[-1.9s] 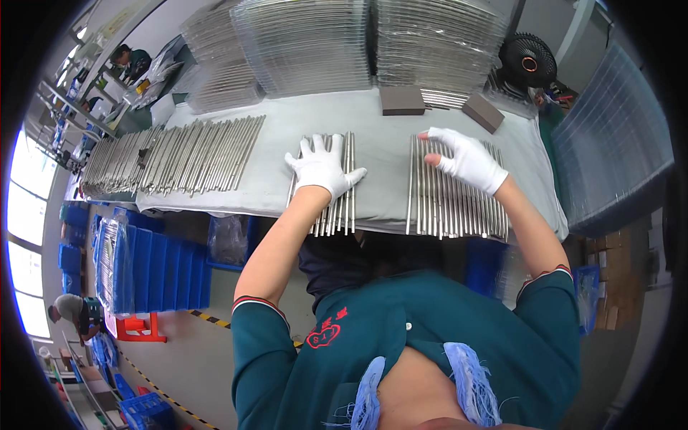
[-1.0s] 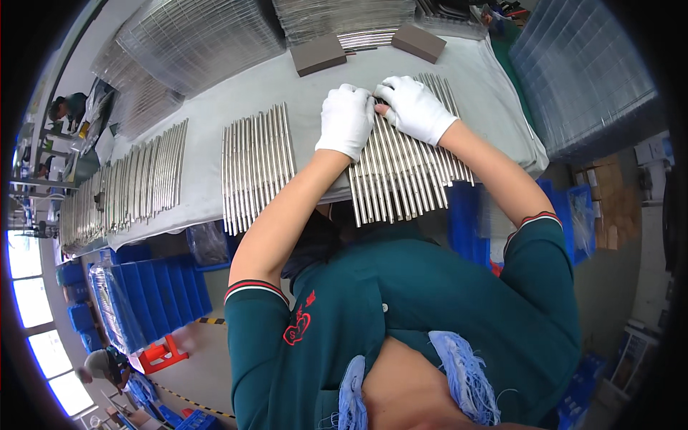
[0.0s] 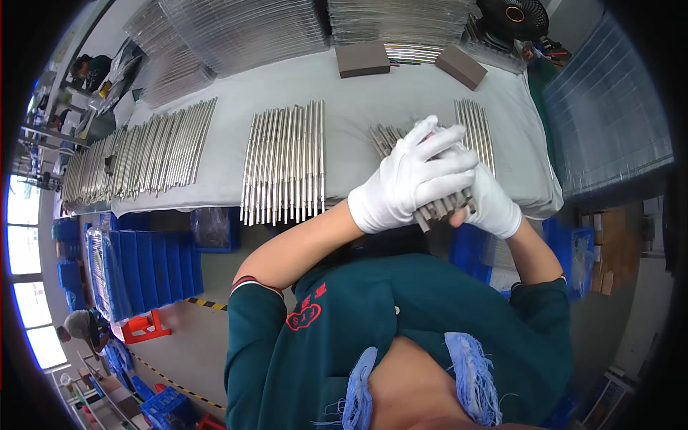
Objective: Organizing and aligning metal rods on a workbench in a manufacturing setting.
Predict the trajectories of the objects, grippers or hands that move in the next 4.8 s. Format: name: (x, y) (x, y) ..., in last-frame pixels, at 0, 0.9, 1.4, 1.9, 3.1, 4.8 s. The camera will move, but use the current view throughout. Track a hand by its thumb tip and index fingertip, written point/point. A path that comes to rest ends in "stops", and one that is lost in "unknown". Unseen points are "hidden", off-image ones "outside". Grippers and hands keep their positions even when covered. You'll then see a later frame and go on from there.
large bundle of metal rods: (421, 177) (377, 95) (373, 139) (354, 171) hidden hidden
small bundle of metal rods: (475, 138) (475, 138) (475, 138) (475, 138) (494, 102) hidden
row of shiny metal rods: (284, 163) (284, 163) (284, 163) (284, 163) (284, 163) (320, 164)
left hand: (446, 199)/(471, 173) (410, 92)/(383, 64) (393, 97)/(356, 69) (384, 133)/(384, 102) (524, 102)/(514, 97) (269, 142)/(251, 119)
right hand: (440, 208)/(424, 146) (357, 154)/(347, 112) (359, 167)/(356, 169) (366, 178)/(387, 190) (496, 131)/(466, 99) (346, 180)/(320, 139)

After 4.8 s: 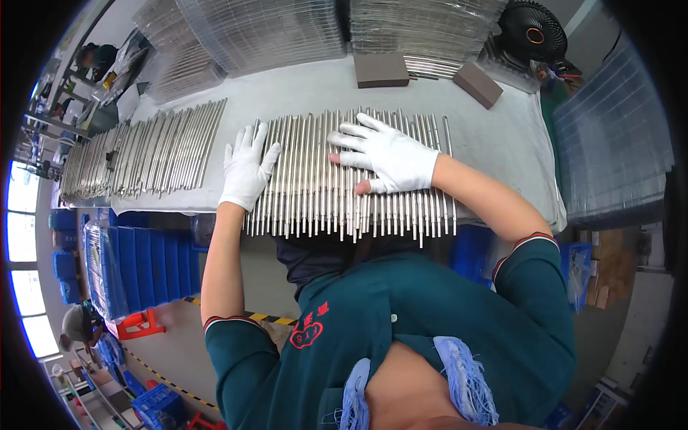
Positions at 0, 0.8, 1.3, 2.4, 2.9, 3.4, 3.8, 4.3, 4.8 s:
row of shiny metal rods: (333, 177) (334, 177) (350, 179) (359, 173) (363, 171) (357, 172) (361, 171) (376, 175) (381, 175)
left hand: (280, 149)/(261, 124) (268, 148)/(255, 132) (242, 147)/(231, 138) (315, 234)/(288, 181) (330, 243)/(309, 180) (372, 243)/(363, 181) (412, 245)/(417, 190) (452, 254)/(472, 217) (481, 253)/(501, 229)
right hand: (359, 195)/(334, 151) (382, 205)/(355, 155) (367, 204)/(343, 169) (297, 70)/(286, 79) (313, 47)/(278, 89) (350, 53)/(327, 69) (393, 60)/(359, 78) (446, 61)/(404, 70) (477, 76)/(440, 79)

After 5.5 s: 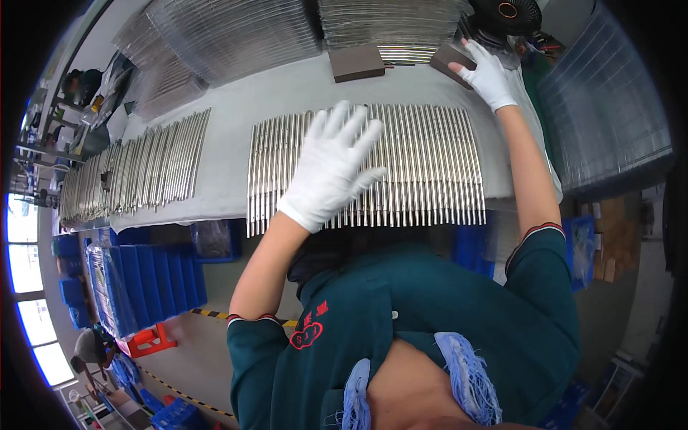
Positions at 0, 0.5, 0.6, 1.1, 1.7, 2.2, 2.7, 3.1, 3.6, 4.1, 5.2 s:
brown sanding block: (451, 62) (460, 39) (438, 45) (462, 49) (467, 51) (466, 51) (467, 53) (465, 53) (462, 52) (459, 52) (471, 48)
row of shiny metal rods: (371, 167) (369, 167) (364, 167) (345, 166) (341, 168) (335, 167) (339, 168) (341, 168) (353, 168) (362, 173) (374, 170)
left hand: (378, 171)/(375, 126) (265, 154)/(256, 151) (267, 153)/(258, 155) (276, 212)/(245, 183) (295, 241)/(249, 186) (269, 177)/(243, 143) (291, 122)/(281, 95) (294, 123)/(282, 96) (276, 129)/(265, 100) (360, 123)/(354, 89) (313, 126)/(303, 89)
right hand: (451, 66)/(467, 39) (449, 57)/(474, 35) (435, 61)/(460, 36) (458, 64)/(481, 42) (463, 65)/(483, 47) (462, 64)/(484, 47) (463, 65)/(484, 49) (463, 64)/(484, 48) (458, 64)/(481, 48) (455, 64)/(477, 47) (466, 61)/(487, 49)

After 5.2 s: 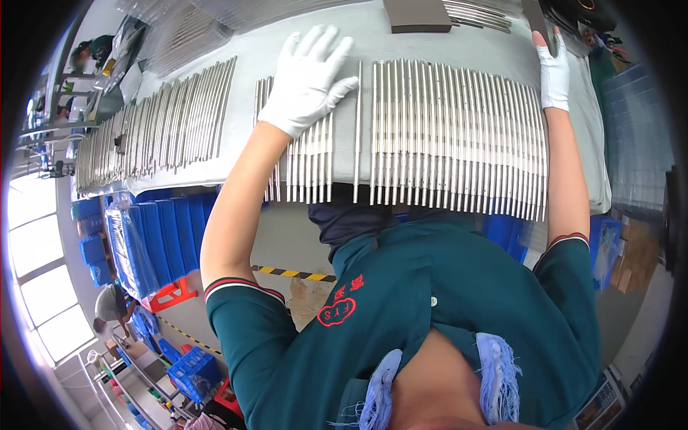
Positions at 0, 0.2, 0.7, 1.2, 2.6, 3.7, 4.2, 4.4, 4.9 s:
brown sanding block: (537, 21) (533, 25) (532, 22) (530, 27) (541, 43) hidden hidden hidden hidden
row of shiny metal rods: (430, 138) (426, 141) (416, 141) (408, 141) (408, 149) (428, 142) (413, 141) (414, 146) (409, 142)
left hand: (361, 80)/(350, 38) (413, 85)/(405, 38) (421, 83)/(417, 42) (451, 90)/(448, 47) (460, 101)/(462, 61) (496, 121)/(502, 76) (541, 149)/(551, 117) (516, 145)/(529, 105) (537, 149)/(546, 111)
right hand: (532, 33)/(553, 26) (528, 32)/(549, 25) (528, 33)/(546, 25) (522, 32)/(542, 24) (558, 39)/(542, 28) (566, 28)/(555, 21) (588, 37)/(581, 28) (588, 36)/(579, 28) (581, 34)/(572, 25)

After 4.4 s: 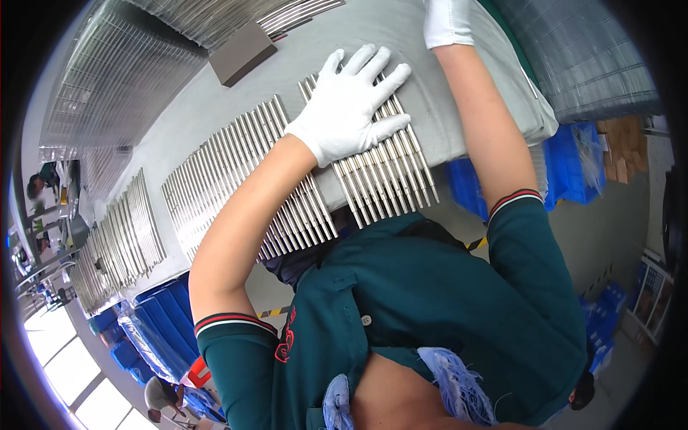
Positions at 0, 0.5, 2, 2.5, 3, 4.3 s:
row of shiny metal rods: (301, 177) (296, 175) (289, 169) (280, 170) (263, 181) (263, 185)
left hand: (405, 119)/(402, 66) (432, 109)/(426, 60) (432, 220)/(429, 159) (399, 234)/(400, 177) (435, 226)/(449, 171) (381, 235)/(382, 179)

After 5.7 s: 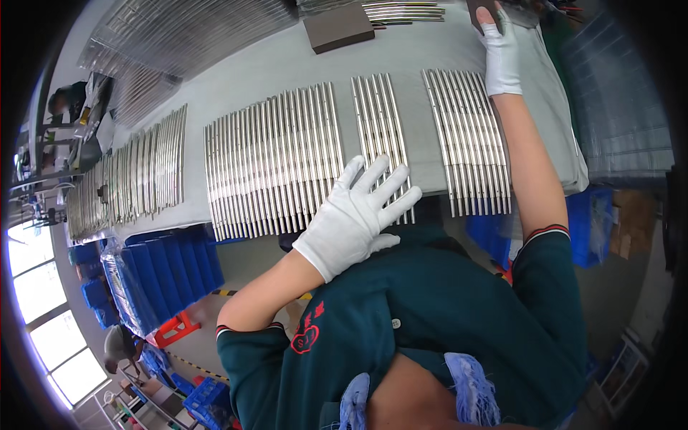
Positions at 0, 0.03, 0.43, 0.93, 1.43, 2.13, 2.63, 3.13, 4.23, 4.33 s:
brown sanding block: (484, 12) (484, 12) (480, 8) (484, 3) (483, 5) (474, 5) (415, 62) (415, 87) outside outside
row of shiny metal rods: (306, 159) (306, 160) (302, 159) (291, 159) stops
left hand: (396, 240)/(419, 189) (391, 241)/(412, 190) (400, 239)/(424, 191) (363, 233)/(360, 173) (399, 233)/(411, 177) (415, 231)/(438, 182) (397, 218)/(402, 166) (401, 224)/(402, 178) (404, 231)/(403, 176) (406, 232)/(397, 167)
right hand: (480, 11)/(486, 1) (480, 10)/(486, 1) (481, 12)/(489, 4) (486, 11)/(493, 5) (483, 12)/(494, 7) (466, 16)/outside (425, 87)/(422, 32) (433, 113)/(412, 75) (458, 19)/outside (461, 17)/outside

